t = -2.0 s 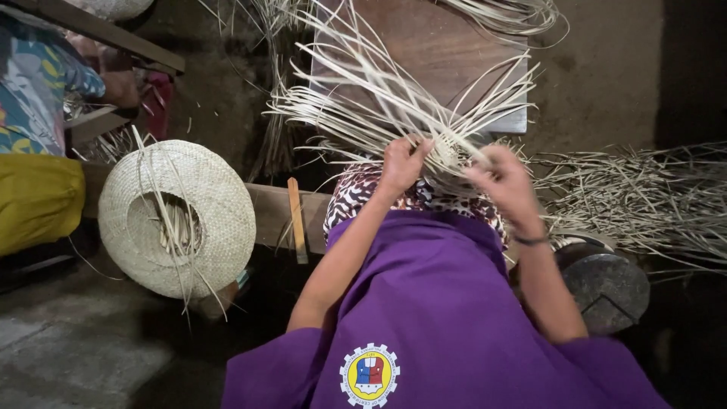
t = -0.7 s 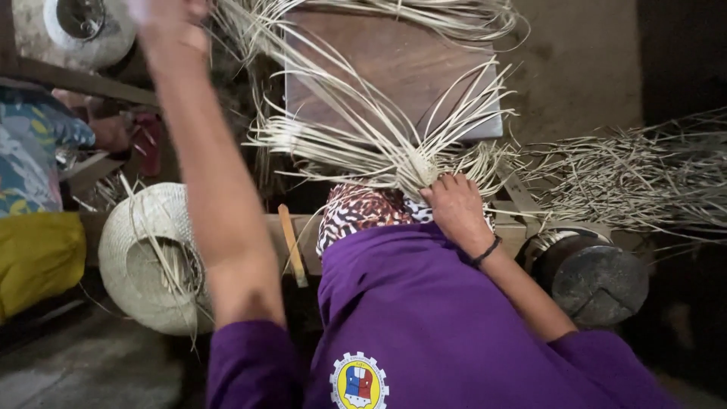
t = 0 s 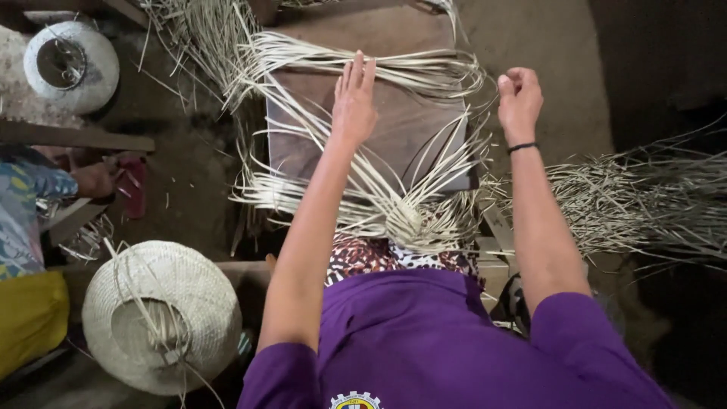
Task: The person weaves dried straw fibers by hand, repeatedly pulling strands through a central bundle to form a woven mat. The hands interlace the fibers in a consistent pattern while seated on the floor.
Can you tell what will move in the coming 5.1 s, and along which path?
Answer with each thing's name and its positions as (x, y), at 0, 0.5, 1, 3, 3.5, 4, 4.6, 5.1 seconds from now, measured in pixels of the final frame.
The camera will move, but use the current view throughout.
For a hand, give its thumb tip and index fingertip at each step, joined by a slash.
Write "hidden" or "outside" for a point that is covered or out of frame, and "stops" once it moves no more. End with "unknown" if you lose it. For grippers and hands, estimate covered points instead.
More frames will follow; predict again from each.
partly woven straw piece with loose ends: (404, 220) (404, 220) (404, 220) (404, 220) (404, 220) (404, 201) (397, 195) (395, 191)
long dried straw strand: hidden hidden (465, 103) (516, 130) (450, 184) (400, 180) (387, 176) (415, 156)
left hand: (367, 102)/(371, 58) (383, 119)/(379, 95) (382, 119)/(378, 96) (439, 121)/(435, 107) (450, 185)/(451, 178) (344, 202)/(351, 198) (387, 189)/(379, 188) (380, 188)/(380, 191)
right hand: (505, 78)/(504, 77) (496, 108)/(497, 106) (472, 106)/(477, 102) (612, 165)/(601, 152) (449, 181)/(466, 168) (434, 181)/(436, 180) (389, 177)/(394, 173) (437, 133)/(439, 133)

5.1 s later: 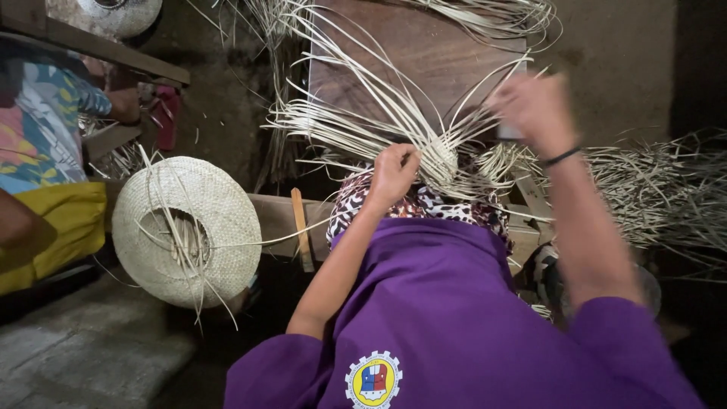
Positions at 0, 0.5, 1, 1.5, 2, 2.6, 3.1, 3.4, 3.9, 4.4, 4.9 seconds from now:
long dried straw strand: (463, 128) (493, 117) hidden hidden hidden hidden hidden hidden hidden hidden hidden
left hand: (421, 157)/(421, 161) (423, 155)/(424, 164) (424, 156)/(424, 154) (425, 152)/(427, 150) (417, 154)/(421, 167) (418, 158)/(423, 148) (426, 156)/(427, 149) (423, 147)/(427, 145) stops
right hand: (491, 106)/(492, 107) (512, 109)/(513, 106) (466, 175)/(474, 166) (445, 162)/(431, 144) (505, 53)/(507, 47) (422, 145)/(425, 142) (422, 141)/(430, 138) (441, 147)/(428, 149) (436, 142)/(439, 144) (439, 140)/(437, 138) (428, 169)/(424, 144)

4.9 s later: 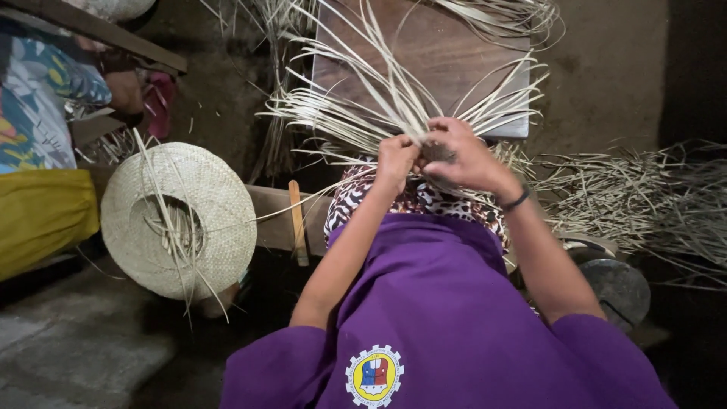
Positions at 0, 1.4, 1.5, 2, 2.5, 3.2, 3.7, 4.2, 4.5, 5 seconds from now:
partly woven straw piece with loose ends: (435, 153) (452, 151) (452, 152) (448, 156) (465, 161) stops
long dried straw strand: hidden hidden hidden hidden hidden (507, 65) (620, 122) (597, 116) (526, 124) (470, 128)
left hand: (422, 144)/(426, 143) (441, 143)/(435, 129) (442, 143)/(435, 131) (307, 24)/(318, 23) (390, 30)/(363, 1) (446, 67)/(473, 36) (446, 63)/(477, 32) (541, 95)/(529, 106) (525, 127)/(522, 124) (441, 130)/(444, 130)
right hand: (427, 167)/(424, 142) (453, 187)/(459, 176) (444, 189)/(469, 155) (437, 191)/(462, 188) (583, 59)/(574, 50) (531, 81)/(529, 92) outside (655, 142)/(638, 135) (526, 125)/(523, 123) (488, 130)/(491, 127)

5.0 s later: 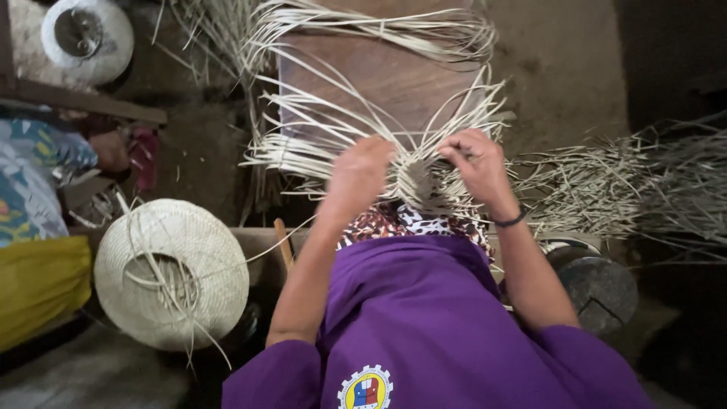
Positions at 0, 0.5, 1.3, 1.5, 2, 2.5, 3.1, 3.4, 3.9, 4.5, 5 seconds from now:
partly woven straw piece with loose ends: (417, 178) (415, 178) (413, 176) (408, 176) (409, 173) (411, 176) (410, 170) (408, 173) (414, 175) (415, 174) (405, 169)
long dried straw strand: (418, 150) (346, 167) (409, 151) (456, 112) (481, 78) hidden hidden hidden hidden hidden hidden
left hand: (390, 156)/(394, 156) (251, 201)/(231, 188) (396, 171)/(399, 171) (386, 168)/(392, 177) (390, 169)/(392, 168) (393, 168)/(393, 167) (391, 164)/(392, 160) (385, 168)/(387, 162) (394, 165)/(398, 160) (392, 159)/(398, 155) (391, 154)/(392, 157)
right hand: (436, 149)/(439, 146) (414, 156)/(420, 154) (420, 139)/(424, 139) (501, 85)/(486, 91) (454, 145)/(450, 142) (406, 170)/(425, 176) (390, 164)/(394, 155) (383, 159)/(392, 155) (391, 156)/(397, 154) (394, 154)/(394, 147) (396, 178)/(389, 159)

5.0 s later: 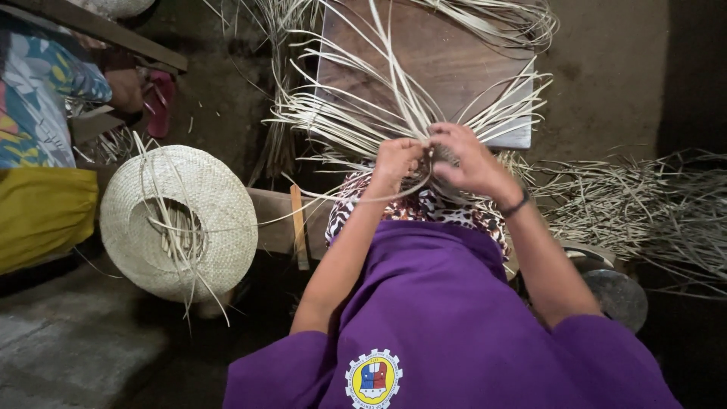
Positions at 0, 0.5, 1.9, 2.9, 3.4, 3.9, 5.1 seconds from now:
partly woven straw piece with loose ends: (437, 162) (443, 167) (437, 170) (434, 170) (434, 170) (434, 170) (454, 158)
long dried straw strand: hidden hidden hidden (506, 43) (577, 70) outside (447, 123)
left hand: (427, 145)/(427, 148) (430, 149)/(422, 162) (425, 151)/(422, 158) (422, 36)/outside (449, 39)/(447, 10) (443, 41)/(469, 1) (405, 119)/(417, 115)
right hand: (430, 170)/(427, 149) (575, 171)/(599, 175) (554, 62)/(553, 51) (534, 54)/(530, 44) (678, 79)/(682, 86) outside (482, 129)/(472, 130)

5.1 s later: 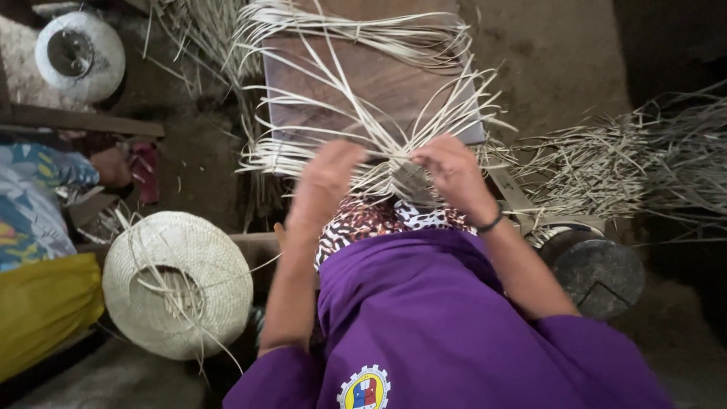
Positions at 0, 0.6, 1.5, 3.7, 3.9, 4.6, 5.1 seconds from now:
partly woven straw piece with loose ends: (411, 180) (405, 166) (405, 166) (409, 174) (411, 168) (410, 162) (405, 165)
long dried straw strand: (389, 156) (409, 153) (413, 147) (395, 91) (421, 76) (424, 67) (420, 66)
left hand: (348, 161)/(360, 154) (413, 191)/(428, 184) (271, 100)/(283, 100) (373, 148)/(373, 150) (387, 159)/(392, 161) (387, 156)/(390, 157) (387, 154)/(388, 154)
right hand: (422, 154)/(413, 157) (437, 139)/(433, 145) (586, 178)/(583, 182) (408, 158)/(405, 153) (394, 148)/(399, 147) (408, 138)/(413, 135) (399, 160)/(406, 160)

